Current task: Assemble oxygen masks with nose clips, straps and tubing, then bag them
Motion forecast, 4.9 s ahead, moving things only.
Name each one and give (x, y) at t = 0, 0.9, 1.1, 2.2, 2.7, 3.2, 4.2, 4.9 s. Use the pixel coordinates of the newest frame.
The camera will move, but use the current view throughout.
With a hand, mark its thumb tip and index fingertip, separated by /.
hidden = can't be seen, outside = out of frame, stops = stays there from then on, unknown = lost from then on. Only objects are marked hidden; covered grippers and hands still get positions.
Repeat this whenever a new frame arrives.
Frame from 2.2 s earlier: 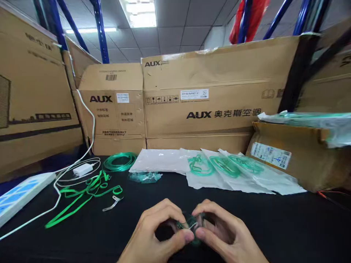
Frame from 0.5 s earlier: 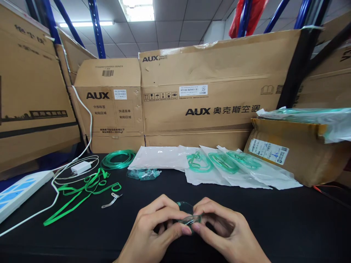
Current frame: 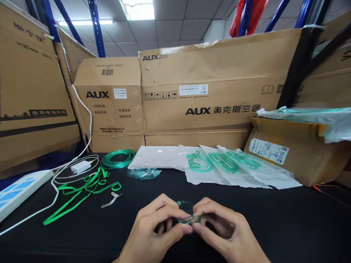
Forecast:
clear green oxygen mask: (185, 214) (186, 213) (186, 213) (185, 217) (189, 222) (192, 230) stops
metal nose clip: (190, 221) (190, 225) (190, 225) (192, 230) (196, 239) (194, 249) (200, 245) (198, 253)
left hand: (190, 225)/(191, 222) (193, 231)/(191, 224) (191, 231)/(191, 224) (189, 234)/(190, 229) (193, 239)/(193, 233) (199, 252)/(189, 239) (188, 237)/(201, 241) (186, 231)/(193, 245)
right hand: (191, 222)/(194, 225) (191, 224)/(191, 229) (192, 225)/(192, 228) (193, 229)/(193, 232) (196, 237)/(201, 242) (196, 252)/(195, 248) (195, 245)/(205, 245) (193, 252)/(195, 253)

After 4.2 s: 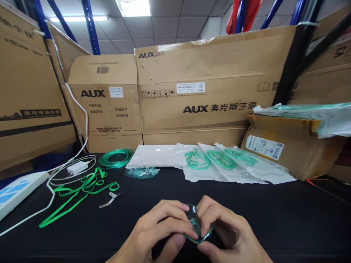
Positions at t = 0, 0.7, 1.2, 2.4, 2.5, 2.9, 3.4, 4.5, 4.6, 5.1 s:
clear green oxygen mask: (195, 224) (193, 226) (192, 231) (185, 233) (185, 233) (185, 231) (186, 231) (185, 227) stops
metal nose clip: (198, 242) (197, 249) (196, 253) (192, 257) (192, 257) (191, 252) (193, 255) (192, 243) stops
left hand: (187, 234)/(199, 238) (184, 229)/(192, 241) (183, 234)/(191, 246) (191, 253)/(191, 249) (190, 255)/(189, 251) (187, 247)/(190, 246) (194, 250)/(192, 251) (190, 237)/(187, 248) (190, 237)/(188, 247) (182, 234)/(185, 249)
right hand: (193, 242)/(203, 241) (192, 248)/(193, 250) (192, 261)/(193, 255) (195, 253)/(193, 261) (195, 249)/outside (197, 245)/(192, 256) (201, 246)/(192, 262) (191, 242)/(193, 248) (189, 240)/(194, 248) (189, 243)/(192, 251)

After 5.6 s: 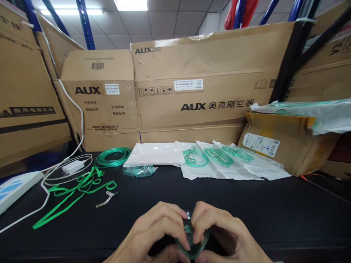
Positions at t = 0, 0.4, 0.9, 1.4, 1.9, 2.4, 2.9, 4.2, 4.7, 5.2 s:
clear green oxygen mask: (190, 235) (190, 240) (190, 244) (189, 245) (186, 234) (183, 232) (180, 224) (189, 232) (185, 234) (187, 246)
metal nose clip: (193, 257) (193, 258) (192, 259) (192, 258) (190, 248) (187, 245) (185, 233) (189, 243) (191, 245) (190, 260)
left hand: (190, 256)/(189, 250) outside (195, 262)/(189, 258) (195, 259)/(188, 260) (187, 249)/(187, 249) (184, 245)/(188, 246) (178, 227)/(185, 235) (189, 250)/(187, 236) (192, 252)/(189, 225) (191, 260)/(188, 257)
right hand: (193, 259)/(194, 252) outside (189, 261)/outside (189, 255)/outside (194, 244)/(184, 222) (190, 232)/(185, 228) (189, 226)/(186, 230) (199, 239)/(195, 236) (195, 239)/(192, 244) (195, 260)/outside

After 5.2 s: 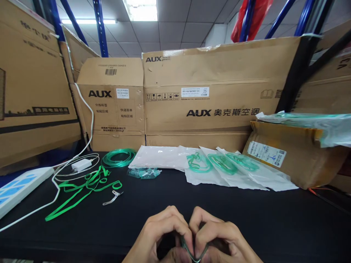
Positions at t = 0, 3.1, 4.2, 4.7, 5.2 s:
clear green oxygen mask: (193, 247) (210, 205) stops
green elastic strap: (101, 181) (165, 207) (166, 215) (164, 198) (163, 197)
metal nose clip: (196, 260) (201, 203) hidden (199, 203) (199, 203)
left hand: (197, 260)/(193, 259) (154, 183)/(151, 193) (160, 213)/(163, 223) (185, 225)/(188, 225) (185, 228)/(190, 230)
right hand: (202, 260)/outside (210, 209)/(205, 189) (197, 226)/(203, 235) (196, 224)/(193, 234) (214, 211)/(204, 194)

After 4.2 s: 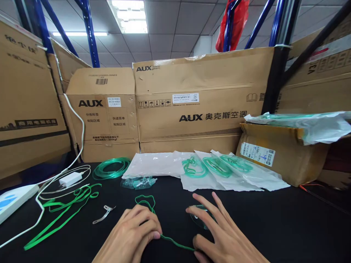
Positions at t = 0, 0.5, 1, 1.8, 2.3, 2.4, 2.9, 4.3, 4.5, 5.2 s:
clear green oxygen mask: (201, 217) (201, 217) (201, 217) (190, 223) (187, 222) (186, 222) (184, 222) (183, 224) (183, 225) (182, 233)
green elastic strap: (159, 230) (157, 210) (157, 209) (154, 206) (153, 207) (153, 207) (153, 208) (168, 243) (167, 244) (173, 235)
metal nose clip: hidden (195, 211) (195, 211) (186, 212) (185, 216) (183, 216) (181, 214) (179, 215) (178, 214) (174, 217)
left hand: (155, 227)/(159, 238) (180, 238)/(184, 237) (181, 240)/(187, 242) (176, 234)/(184, 238) (183, 238)/(184, 238) (182, 239)/(184, 238) (177, 240)/(184, 238) (171, 239)/(181, 231) (169, 240)/(180, 231) (166, 240)/(176, 230)
right hand: (194, 237)/(201, 247) (193, 235)/(190, 247) (210, 218)/(199, 201) (192, 217)/(185, 211) (192, 224)/(187, 216) (193, 225)/(187, 211) (191, 235)/(184, 241) (192, 237)/(185, 240) (192, 237)/(184, 239) (224, 210)/(221, 211)

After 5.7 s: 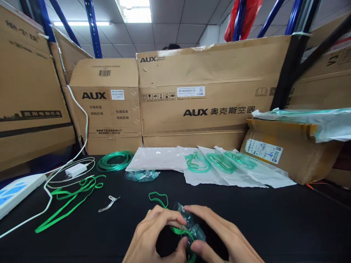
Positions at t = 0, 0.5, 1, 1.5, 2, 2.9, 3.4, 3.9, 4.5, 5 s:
clear green oxygen mask: (190, 227) (191, 223) (196, 223) (198, 230) (200, 237) (188, 235) (191, 229) (198, 234) (193, 236) (190, 243)
green elastic strap: (175, 229) (170, 215) (171, 216) (171, 214) (173, 223) (166, 223) (168, 216) (176, 222) (173, 224) (181, 235)
metal nose clip: (180, 209) (181, 210) (188, 210) hidden hidden hidden hidden (209, 251) (202, 256) (196, 260)
left hand: (173, 234)/(185, 222) (151, 211)/(158, 206) (160, 217)/(169, 216) (165, 219)/(162, 224) (171, 222)/(176, 222) (171, 219)/(174, 226) (181, 232)/(186, 236) (178, 223)/(181, 232) (183, 228)/(187, 217) (180, 220)/(184, 236)
right hand: (191, 237)/(186, 208) (192, 232)/(184, 209) (193, 237)/(185, 206) (201, 251)/(199, 222) (194, 259)/(206, 234) (196, 262)/(193, 243) (195, 235)/(190, 237) (202, 222)/(197, 227) (201, 228)/(190, 233) (202, 226)/(197, 238)

